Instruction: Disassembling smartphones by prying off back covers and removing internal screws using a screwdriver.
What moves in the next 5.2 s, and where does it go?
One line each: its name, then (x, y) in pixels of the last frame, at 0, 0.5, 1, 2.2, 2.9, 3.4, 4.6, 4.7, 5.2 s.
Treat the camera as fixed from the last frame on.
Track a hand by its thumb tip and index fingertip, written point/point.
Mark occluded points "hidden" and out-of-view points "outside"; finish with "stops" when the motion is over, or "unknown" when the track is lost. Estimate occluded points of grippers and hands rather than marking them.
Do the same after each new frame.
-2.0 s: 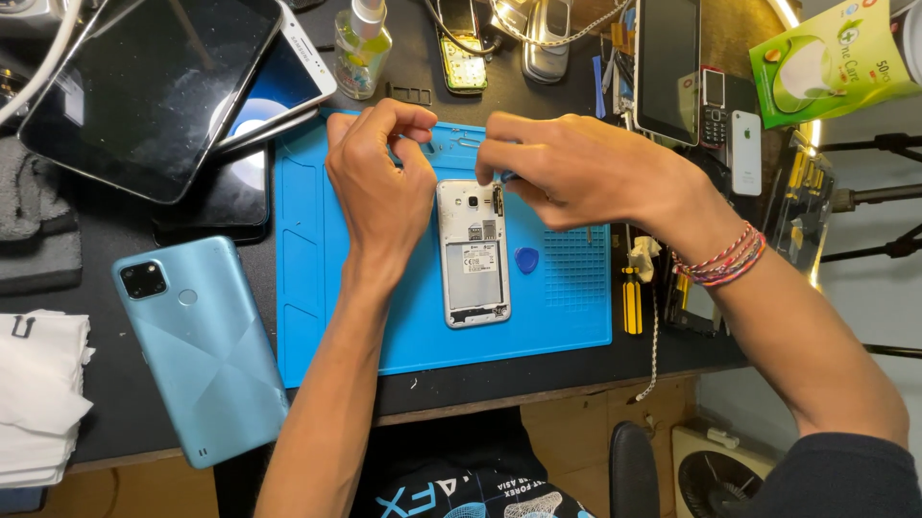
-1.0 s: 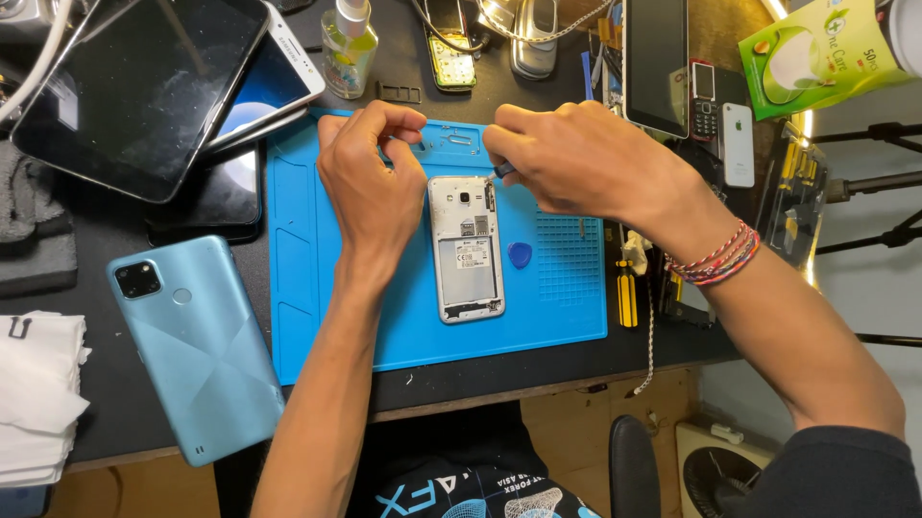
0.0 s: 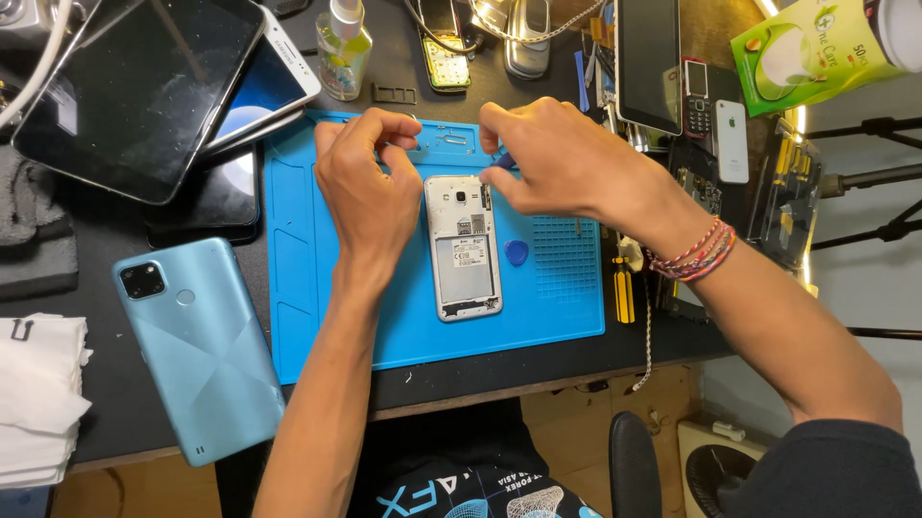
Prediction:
blue-handled precision screwdriver: (503, 161) (517, 162) (529, 142) (512, 156) stops
left hand: (383, 159)/(416, 132) (382, 158)/(417, 133) (386, 146)/(422, 133) (465, 154)/(468, 151) (464, 154)/(465, 150) (461, 149)/(465, 149) (463, 147)/(469, 147) (465, 145)/(468, 148) (466, 156)/(470, 143)
right hand: (489, 177)/(499, 154) (489, 176)/(504, 170) (510, 140)/(512, 121) (503, 154)/(502, 137) stops

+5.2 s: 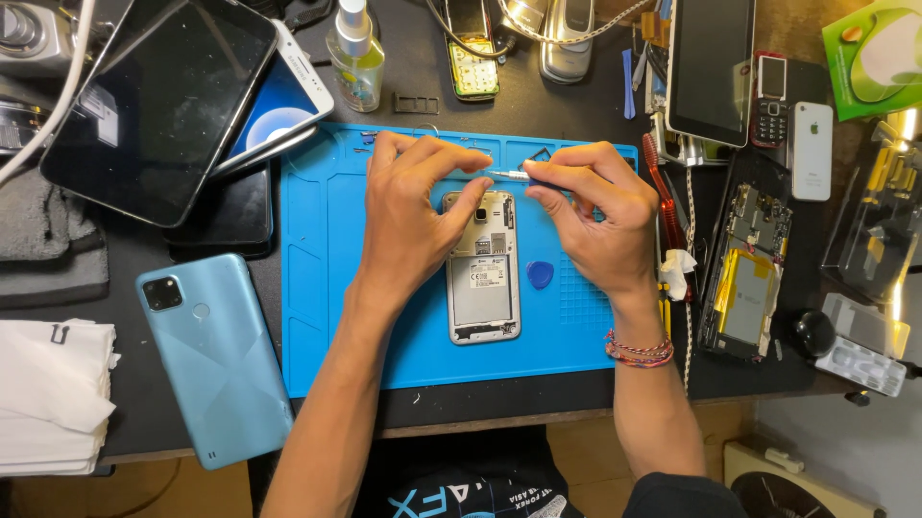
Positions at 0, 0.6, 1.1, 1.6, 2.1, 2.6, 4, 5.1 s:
blue-handled precision screwdriver: (539, 180) (530, 180) (516, 207) (506, 212) (503, 214) (500, 215) (493, 223) (500, 236)
left hand: (484, 179)/(487, 167) (406, 159)/(429, 138) (412, 156)/(432, 138) (410, 160)/(430, 143) (410, 163)/(433, 143) (410, 164)/(432, 144) (470, 237)/(507, 190) (471, 235)/(520, 172)
right hand: (531, 177)/(530, 161) (521, 189)/(518, 172) (507, 220)/(503, 202) (502, 223)/(497, 206) (499, 226)/(496, 208) (497, 227)/(494, 209) (493, 230)/(514, 216) (501, 240)/(504, 226)

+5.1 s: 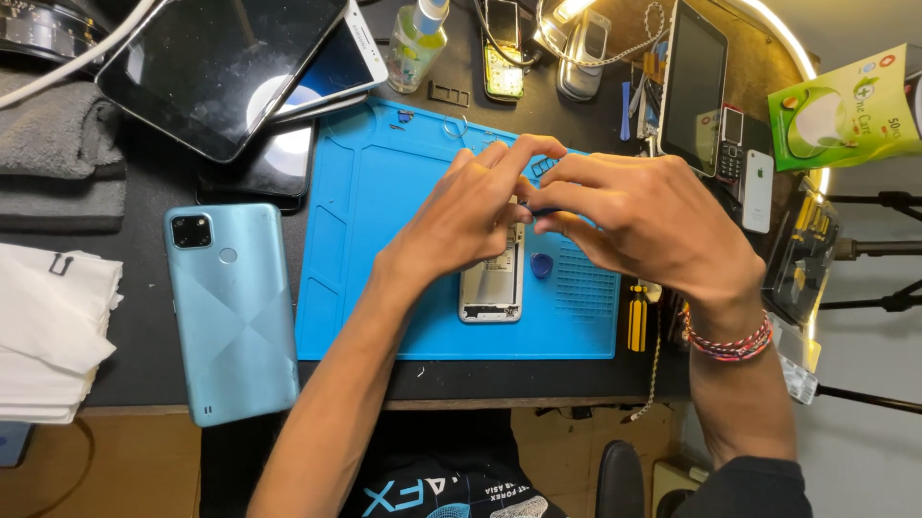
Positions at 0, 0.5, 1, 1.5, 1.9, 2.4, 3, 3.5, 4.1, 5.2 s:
blue-handled precision screwdriver: (540, 210) (522, 203) (533, 199) (537, 201) (532, 202) (526, 203) (540, 202) (520, 201) hidden (573, 137)
left hand: (500, 214)/(558, 159) (532, 206)/(549, 163) (557, 212)/(553, 143) (547, 210)/(557, 147) (507, 209)/(556, 144) (537, 226)/(554, 142) (502, 218)/(562, 135) (497, 217)/(550, 122) (514, 223)/(555, 129) (441, 156)/(490, 129)
right hand: (541, 213)/(546, 201) (522, 208)/(548, 195) (518, 212)/(569, 199) (518, 214)/(573, 199) (521, 197)/(552, 196) (512, 216)/(556, 194) (529, 218)/(569, 190) (512, 209)/(534, 187) (553, 200)/(556, 202) (566, 129)/(555, 130)

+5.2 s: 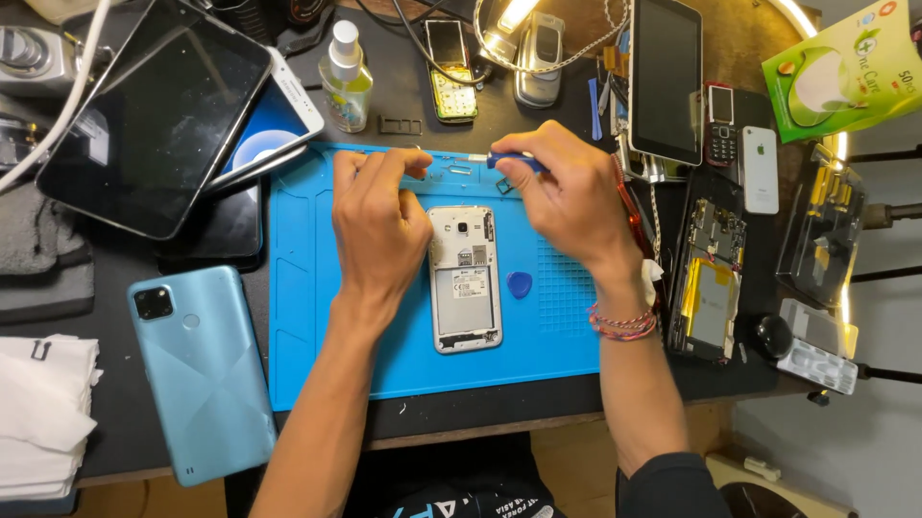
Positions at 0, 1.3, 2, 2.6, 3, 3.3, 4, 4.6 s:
blue-handled precision screwdriver: (511, 161) (515, 184) (514, 187) (515, 182) (484, 184) (466, 191) (457, 197) (461, 191)
left hand: (385, 196)/(427, 164) (457, 189)/(459, 191) (458, 189)/(460, 192) (401, 178)/(421, 168) (363, 179)/(402, 173) (350, 180)/(397, 175) (347, 183)/(397, 175) (352, 188)/(399, 178)
right hand: (499, 155)/(494, 155) (510, 172)/(507, 174) (505, 178)/(501, 176) (501, 178)/(499, 174) (458, 186)/(470, 184) (441, 200)/(455, 195) (428, 208)/(442, 204) (432, 202)/(446, 197)

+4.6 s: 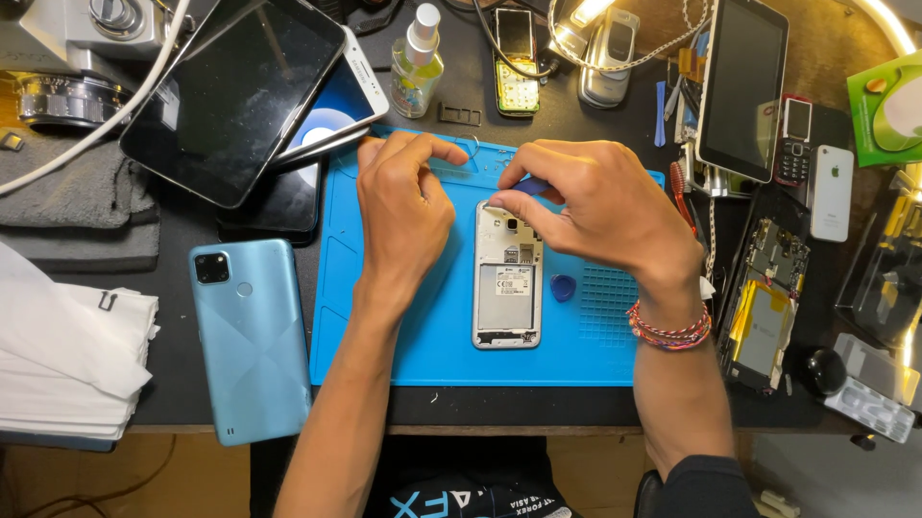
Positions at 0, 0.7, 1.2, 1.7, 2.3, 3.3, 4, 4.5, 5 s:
blue-handled precision screwdriver: (526, 187) (519, 192) (510, 181) (513, 188) (509, 202) (506, 196) (512, 187) stops
left hand: (412, 174)/(462, 169) (425, 180)/(469, 171) (492, 203)/(495, 193) (506, 208)/(510, 190) (520, 213)/(517, 189) (489, 213)/(514, 181) (508, 207)/(517, 158) (516, 205)/(530, 159) (514, 205)/(522, 148)
right hand: (495, 196)/(509, 192) (495, 197)/(507, 195) (479, 210)/(492, 166) (479, 199)/(541, 192) (495, 218)/(500, 188) (502, 197)/(499, 179) (485, 211)/(522, 180) (491, 220)/(538, 190) (486, 214)/(524, 187)

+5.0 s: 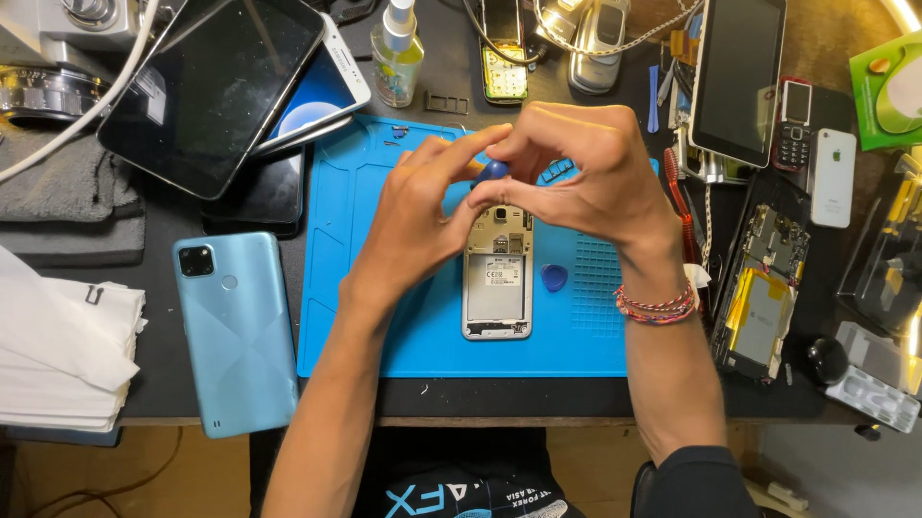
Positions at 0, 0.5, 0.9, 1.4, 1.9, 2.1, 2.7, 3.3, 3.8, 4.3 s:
blue-handled precision screwdriver: (491, 173) (499, 171) (486, 183) (492, 184) (503, 174) (499, 178) (555, 130) (543, 131) (585, 193) (600, 334)
left hand: (500, 192)/(506, 133) (505, 194)/(508, 118) (494, 200)/(502, 112) (460, 206)/(508, 138) (469, 200)/(511, 143) (462, 204)/(514, 142) (456, 161)/(483, 113) (443, 167)/(477, 139) (513, 222)/(511, 221) (534, 345)/(516, 330)
right hand: (468, 200)/(507, 172) (481, 199)/(503, 159) (484, 184)/(480, 166) (495, 177)/(482, 172) (480, 204)/(498, 166) (484, 187)/(486, 168) (531, 134)/(579, 115) (521, 134)/(564, 121) (612, 182)/(633, 152) (637, 341)/(649, 303)

